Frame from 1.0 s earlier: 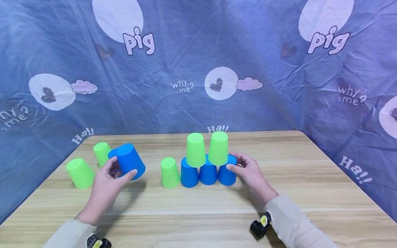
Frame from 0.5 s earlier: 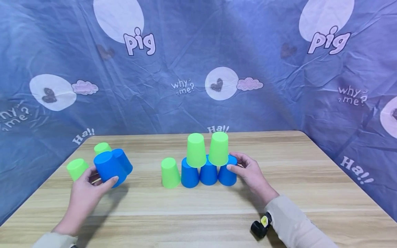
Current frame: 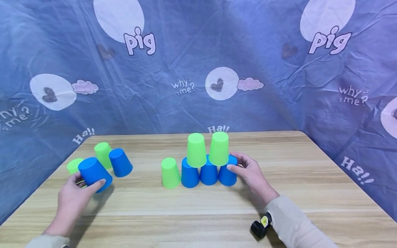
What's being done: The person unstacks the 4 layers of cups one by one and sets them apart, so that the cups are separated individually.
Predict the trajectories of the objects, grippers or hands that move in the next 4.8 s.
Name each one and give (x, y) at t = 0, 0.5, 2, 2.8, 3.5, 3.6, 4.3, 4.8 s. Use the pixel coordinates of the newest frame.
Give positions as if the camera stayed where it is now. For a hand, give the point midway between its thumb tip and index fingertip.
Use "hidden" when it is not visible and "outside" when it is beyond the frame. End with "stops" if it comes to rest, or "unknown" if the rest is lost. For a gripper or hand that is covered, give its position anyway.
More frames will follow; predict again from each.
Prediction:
left hand: (92, 177) (93, 179) (94, 155) (161, 146) (193, 143) (195, 143) (199, 145) (199, 145)

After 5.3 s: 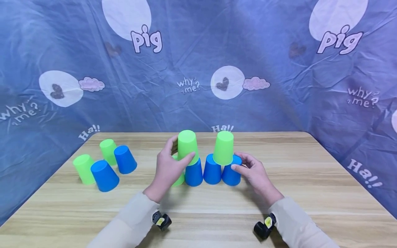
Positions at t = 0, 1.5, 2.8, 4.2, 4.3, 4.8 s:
green plastic cup: (188, 147) (131, 165) (129, 173) stops
left hand: (191, 145) (128, 163) (126, 171) (188, 150) (197, 148) (223, 142)

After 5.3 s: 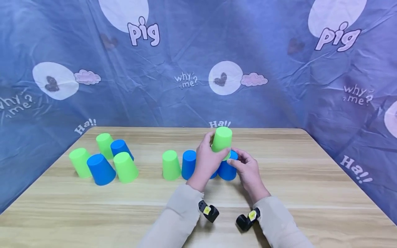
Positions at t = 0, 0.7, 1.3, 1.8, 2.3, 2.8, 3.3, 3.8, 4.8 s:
green plastic cup: (221, 142) (212, 145) (182, 147) (144, 150) (99, 147) (55, 153) (48, 166) (60, 172) (64, 174)
left hand: (227, 139) (217, 142) (185, 145) (144, 148) (96, 144) (51, 149) (39, 165) (50, 172) (50, 158)

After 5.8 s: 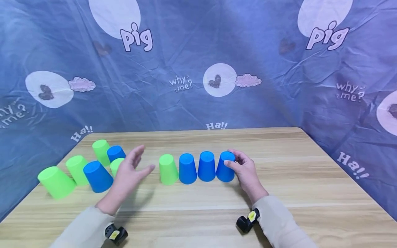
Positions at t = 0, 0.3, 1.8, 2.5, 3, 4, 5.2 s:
green plastic cup: (169, 169) (169, 169) (167, 166) (147, 165) (107, 179) (64, 197) (68, 195)
left hand: (150, 155) (167, 158) (169, 156) (145, 155) (99, 165) (54, 184) (97, 158)

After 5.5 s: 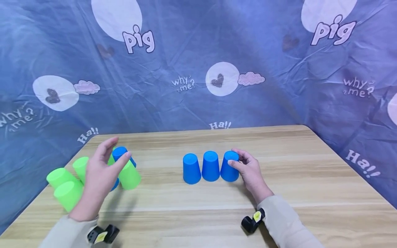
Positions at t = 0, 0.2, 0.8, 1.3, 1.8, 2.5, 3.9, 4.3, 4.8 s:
blue plastic cup: (192, 169) (192, 169) (192, 169) (192, 169) (192, 169) (192, 168) (133, 183) (112, 190) (104, 193)
left hand: (125, 145) (146, 142) (181, 153) (193, 157) (195, 160) (194, 160) (131, 173) (108, 179) (97, 183)

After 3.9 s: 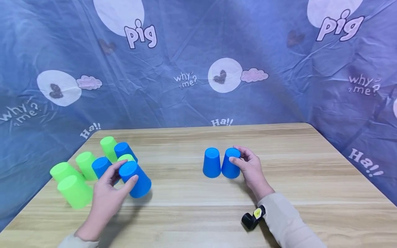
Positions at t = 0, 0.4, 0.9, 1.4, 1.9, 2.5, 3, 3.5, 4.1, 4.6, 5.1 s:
blue plastic cup: (135, 179) (114, 185) (106, 188) stops
blue plastic cup: (212, 163) (212, 163) (212, 163) (212, 163) (212, 163) (212, 163) (212, 163) (213, 163) (212, 164) (203, 166) (176, 169)
left hand: (133, 169) (110, 174) (100, 178) (100, 178) (124, 160) (173, 151) (208, 154) (219, 152) (218, 154) (208, 155) (178, 158)

